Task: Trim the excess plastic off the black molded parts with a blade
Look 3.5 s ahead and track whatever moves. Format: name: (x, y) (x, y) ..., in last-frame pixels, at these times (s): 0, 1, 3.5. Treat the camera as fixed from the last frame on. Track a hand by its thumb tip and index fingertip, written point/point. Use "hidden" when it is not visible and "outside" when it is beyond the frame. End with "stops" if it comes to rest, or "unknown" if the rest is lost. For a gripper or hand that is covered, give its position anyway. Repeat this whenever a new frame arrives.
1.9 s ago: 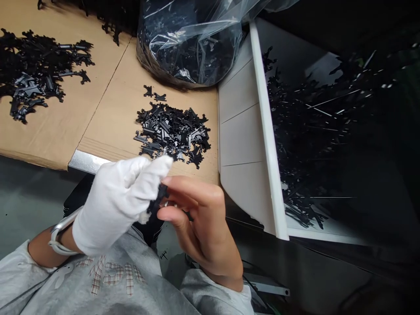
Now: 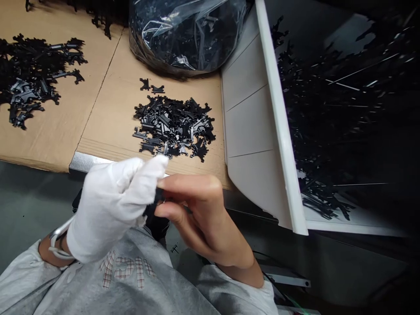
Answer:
small metal trimming blade: hidden (189, 182) (174, 206)
black molded plastic part: (154, 203) (145, 189) (154, 182)
right hand: (149, 211)/(144, 193) (140, 185)/(155, 175) (137, 216)/(149, 170)

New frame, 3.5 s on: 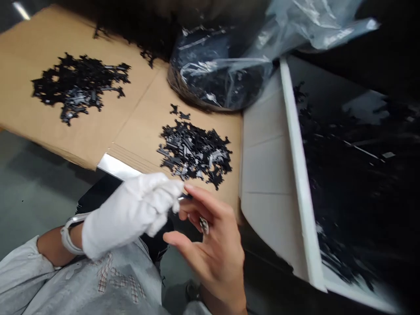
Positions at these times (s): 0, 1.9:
small metal trimming blade: (203, 224) (187, 200)
left hand: (186, 186)/(175, 206) (162, 179)/(172, 204)
right hand: (161, 226)/(184, 186) (176, 205)/(185, 161)

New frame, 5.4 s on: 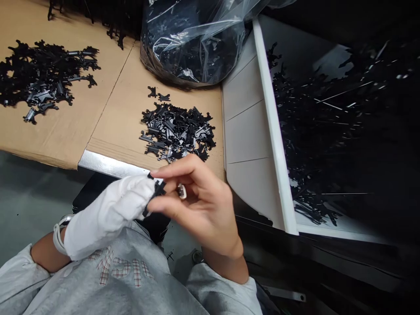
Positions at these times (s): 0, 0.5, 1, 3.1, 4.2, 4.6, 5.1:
small metal trimming blade: (182, 191) (186, 177) (185, 170) (194, 184) (161, 175) (171, 187) (154, 199)
black molded plastic part: (155, 194) (147, 190) (150, 182) (160, 171) hidden hidden hidden
black molded plastic part: (31, 114) (31, 114) (31, 114) (31, 114) (135, 161) (132, 181) (142, 194)
right hand: (137, 210)/(156, 181) (152, 180)/(156, 187) (162, 167)/(160, 180) (157, 179)/(161, 159) (141, 171)/(139, 173) (165, 186)/(152, 194) (147, 209)/(135, 173)

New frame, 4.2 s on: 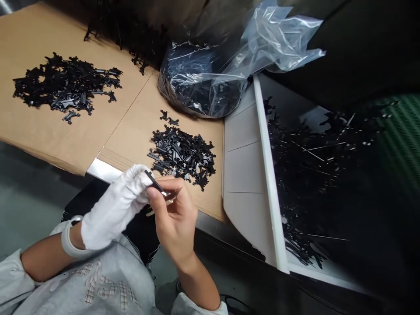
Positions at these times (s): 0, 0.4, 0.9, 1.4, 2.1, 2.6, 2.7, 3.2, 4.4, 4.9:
small metal trimming blade: (170, 196) (179, 210) (167, 222) hidden hidden hidden (175, 226) (169, 222) (206, 197) (181, 203)
black molded plastic part: (155, 183) (155, 204) (161, 216) (158, 218) (156, 223) (158, 222) (159, 222) (158, 218) (175, 195) (171, 190)
left hand: (159, 175)/(146, 179) (166, 190)/(149, 193) (171, 198)/(158, 205) (178, 197)/(158, 206) (170, 198)/(154, 207) (171, 201)/(155, 205) (173, 200)/(155, 206) (174, 196)/(155, 203) (175, 203)/(160, 207) (166, 183)/(149, 208)
right hand: (151, 190)/(149, 191) (174, 209)/(160, 214) (155, 229)/(156, 195) (154, 224)/(156, 201) (151, 230)/(154, 210) (160, 229)/(156, 209) (160, 235)/(158, 208) (156, 229)/(159, 204) (177, 208)/(168, 184) (171, 206)/(175, 183)

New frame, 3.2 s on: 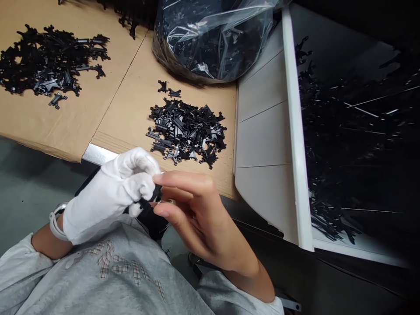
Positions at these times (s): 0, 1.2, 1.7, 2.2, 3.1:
small metal trimming blade: (164, 203) (207, 171) (178, 180) (188, 174) (196, 183)
black molded plastic part: (150, 199) (167, 173) (163, 168) (156, 165) (170, 161)
left hand: (167, 173)/(149, 184) (174, 182)/(157, 188) (161, 160)/(145, 190) (159, 162)/(151, 189) (172, 161)/(168, 174)
right hand: (151, 211)/(149, 183) (168, 186)/(163, 162) (168, 185)/(168, 158) (185, 174)/(185, 145) (162, 179)/(166, 152)

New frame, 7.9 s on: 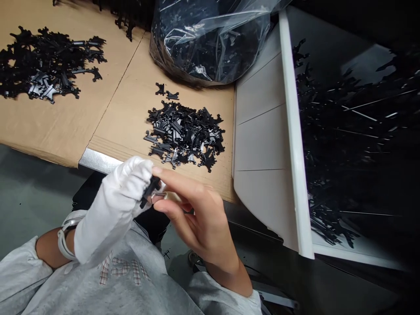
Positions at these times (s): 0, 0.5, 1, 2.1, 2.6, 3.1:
small metal trimming blade: (161, 196) (196, 182) (187, 179) (170, 194) (190, 172) (160, 202)
black molded plastic part: (150, 191) (149, 187) (148, 184) (155, 186) (153, 184) (151, 182)
right hand: (149, 206)/(143, 172) (192, 188)/(177, 158) (139, 182)/(155, 184) (160, 202)/(157, 172) (177, 184)/(178, 153) (147, 211)/(164, 163)

